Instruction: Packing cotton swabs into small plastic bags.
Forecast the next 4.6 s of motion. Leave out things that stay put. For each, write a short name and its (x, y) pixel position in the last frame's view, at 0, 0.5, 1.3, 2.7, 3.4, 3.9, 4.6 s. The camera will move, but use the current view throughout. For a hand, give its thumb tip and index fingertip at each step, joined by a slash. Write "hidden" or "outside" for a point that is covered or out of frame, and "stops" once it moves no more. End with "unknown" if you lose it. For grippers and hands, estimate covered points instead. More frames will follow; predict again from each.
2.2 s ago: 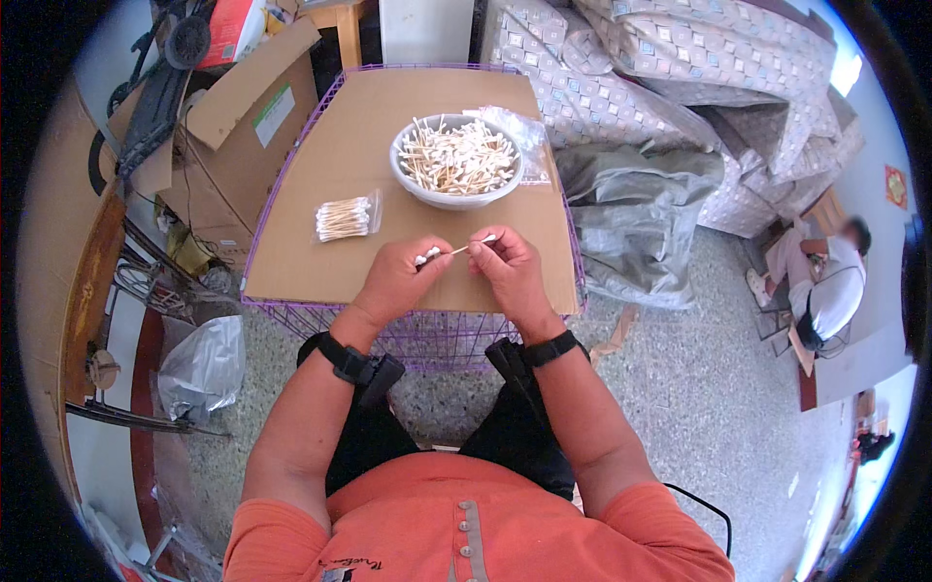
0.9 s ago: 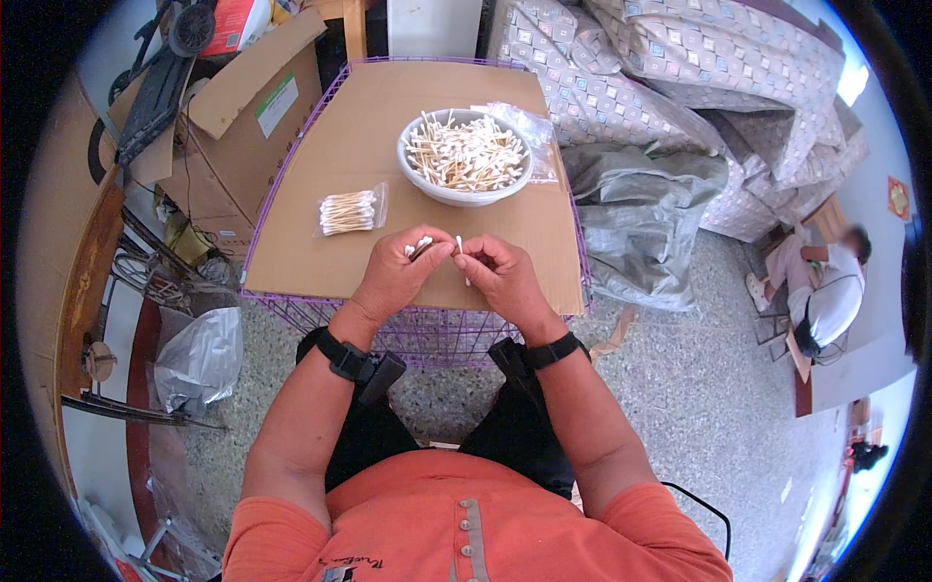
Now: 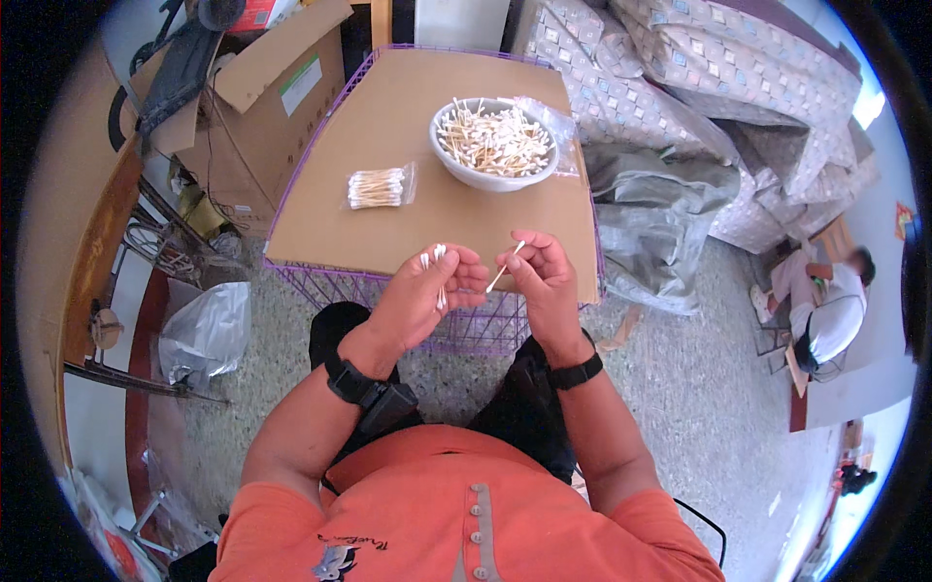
small clear zip bag of cotton swabs: (379, 186) (379, 186) (379, 186) (379, 186) (379, 186) (379, 186) (393, 204)
small bunch of cotton swabs: (437, 274) (453, 349) (450, 364) (448, 370) (455, 337) (451, 292) (481, 246)
left hand: (448, 247)/(471, 256) (468, 327)/(486, 344) (483, 378)/(480, 381) (442, 390)/(449, 397) (442, 347)/(448, 373) (402, 271)/(411, 262) (379, 258)/(387, 188)
right hand: (510, 258)/(515, 235) (485, 333)/(480, 326) (452, 392)/(440, 342) (447, 379)/(454, 372) (445, 336)/(441, 334) (460, 285)/(462, 294) (490, 243)/(492, 249)

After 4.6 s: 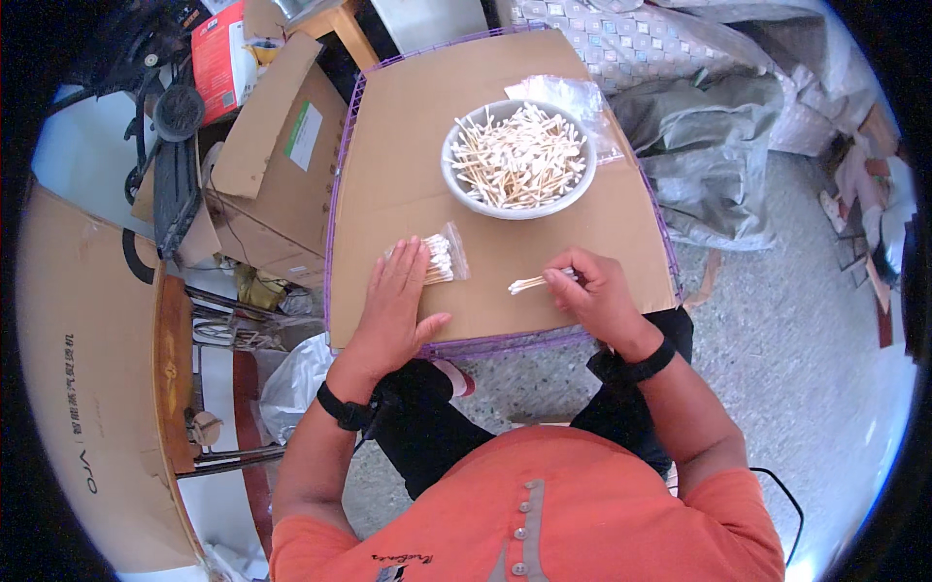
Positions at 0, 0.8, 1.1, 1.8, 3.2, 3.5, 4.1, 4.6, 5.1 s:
small clear zip bag of cotton swabs: (434, 258) (467, 288) (467, 292) (491, 305) (498, 305) (497, 305) (494, 305) (501, 300) (502, 300)
left hand: (439, 315)/(422, 244) (463, 272)/(488, 256) (474, 268)/(485, 265) (494, 280)/(496, 272) (424, 270)/(450, 253) (414, 269)/(443, 248) (427, 275)/(454, 243) (496, 311)/(480, 270) (503, 321)/(494, 286)
right hand: (547, 275)/(552, 279) (545, 273)/(546, 276) (543, 276)/(544, 275) (541, 283)/(542, 276) (526, 293)/(524, 276) (529, 314)/(543, 243) (503, 326)/(519, 248) (536, 309)/(527, 278) (535, 309)/(532, 288)

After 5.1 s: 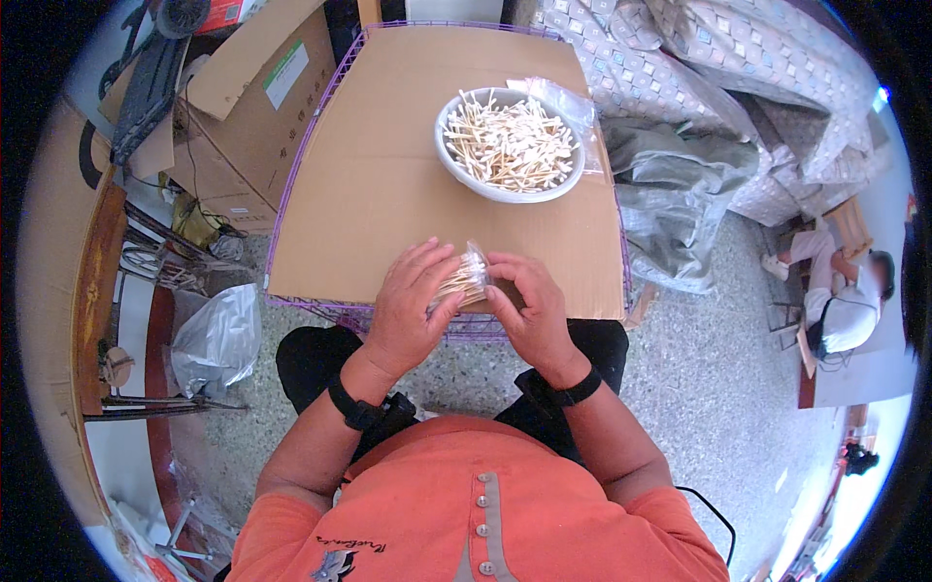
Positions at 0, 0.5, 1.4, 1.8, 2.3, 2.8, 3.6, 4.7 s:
small clear zip bag of cotton swabs: (462, 276) (461, 276) (459, 279) (461, 277) (459, 271) (435, 284) (431, 275) (454, 269)
left hand: (457, 298)/(457, 261) (455, 296)/(458, 263) (453, 295)/(456, 268) (455, 294)/(456, 270) (456, 296)/(449, 245) (346, 238)/(382, 213) unknown
right hand: (492, 292)/(494, 270) (488, 297)/(491, 277) (482, 299)/(484, 276) (482, 297)/(485, 276) (477, 304)/(492, 245) (447, 312)/(464, 239) (452, 268)/(457, 214) (475, 258)/(480, 244)

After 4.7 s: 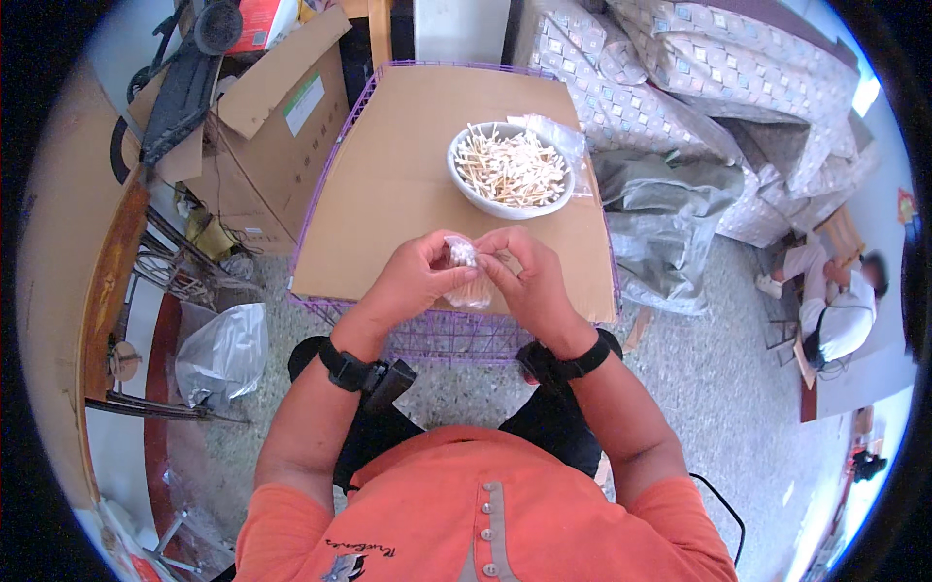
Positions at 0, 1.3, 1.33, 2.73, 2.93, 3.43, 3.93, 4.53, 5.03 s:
small clear zip bag of cotton swabs: (465, 274) (475, 270) (475, 270) (489, 260) stops
right hand: (483, 262)/(488, 251) (498, 264)/(496, 257) (496, 268)/(494, 261) (479, 276)/(480, 250) (480, 278)/(478, 248) (481, 273)/(479, 238) (483, 276)/(482, 243) (486, 263)/(483, 236) (484, 256)/(475, 234)

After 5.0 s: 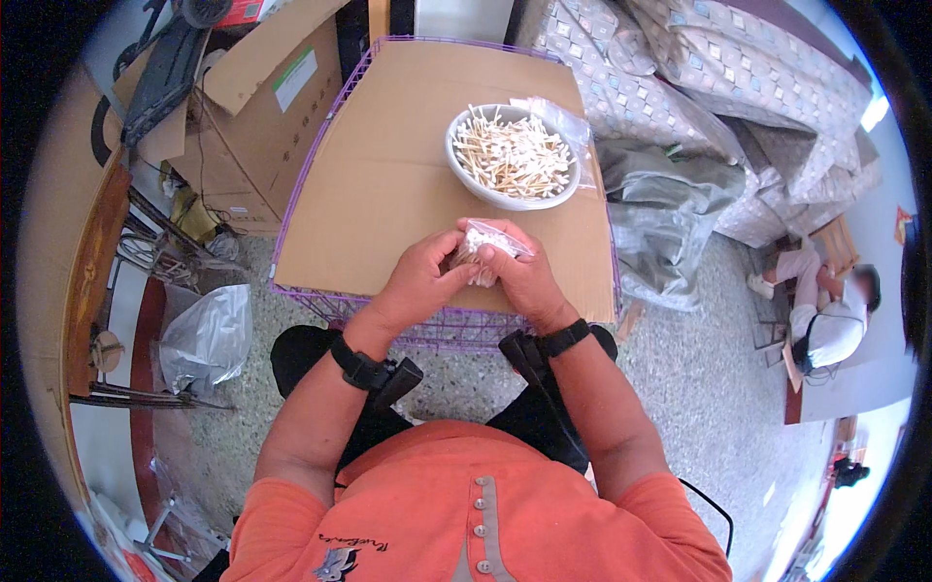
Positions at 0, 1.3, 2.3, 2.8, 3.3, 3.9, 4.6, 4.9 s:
small clear zip bag of cotton swabs: (484, 250) (470, 238) (462, 234) (459, 238) (465, 250) (481, 267) (472, 269) (469, 269)
left hand: (476, 273)/(472, 245) (468, 251)/(470, 230) (452, 234)/(458, 222) (465, 242)/(465, 218) (477, 255)/(470, 212) (481, 279)/(484, 257) stops
right hand: (480, 249)/(471, 223) (472, 243)/(471, 210) (462, 246)/(461, 208) (472, 263)/(489, 202) (470, 287)/(469, 210) (488, 299)/(494, 225) (468, 321)/(446, 257) (477, 314)/(464, 252)

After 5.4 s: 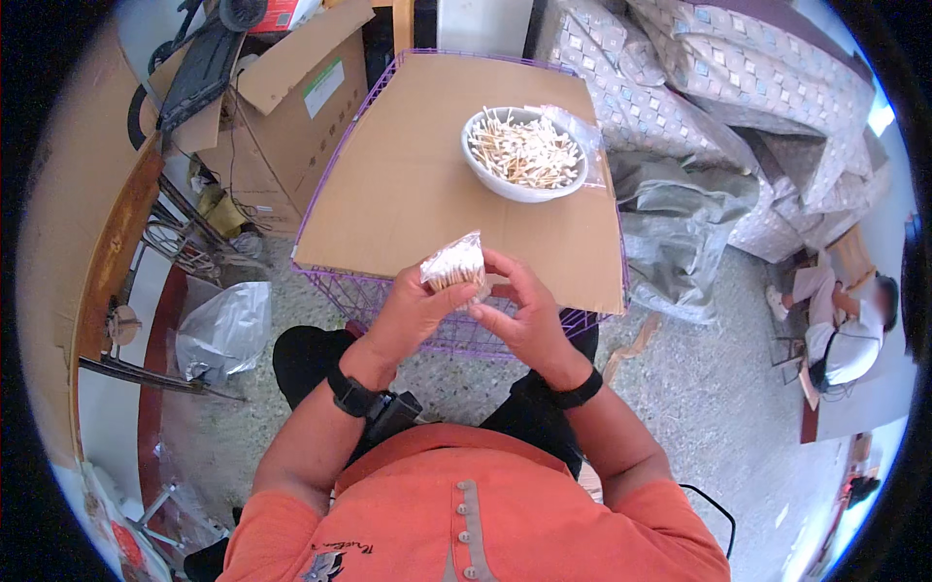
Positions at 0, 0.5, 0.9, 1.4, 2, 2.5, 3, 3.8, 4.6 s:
small clear zip bag of cotton swabs: (456, 269) (454, 283) (450, 290) (465, 316) (461, 338) (464, 336) (468, 339) (464, 333) (471, 330)
left hand: (475, 292)/(478, 264) (460, 307)/(464, 281) (451, 301)/(472, 285) (471, 332)/(483, 307) (479, 354)/(482, 333) (478, 355)/(479, 341) (485, 365)/(483, 333) (478, 354)/(479, 328) (481, 359)/(484, 334)
right hand: (474, 310)/(483, 253) (476, 314)/(480, 280) (484, 317)/(482, 295) (496, 304)/(496, 277) (480, 313)/(477, 308) (476, 315)/(477, 312) (473, 310)/(476, 311) (481, 307)/(481, 309) (492, 299)/(491, 310)

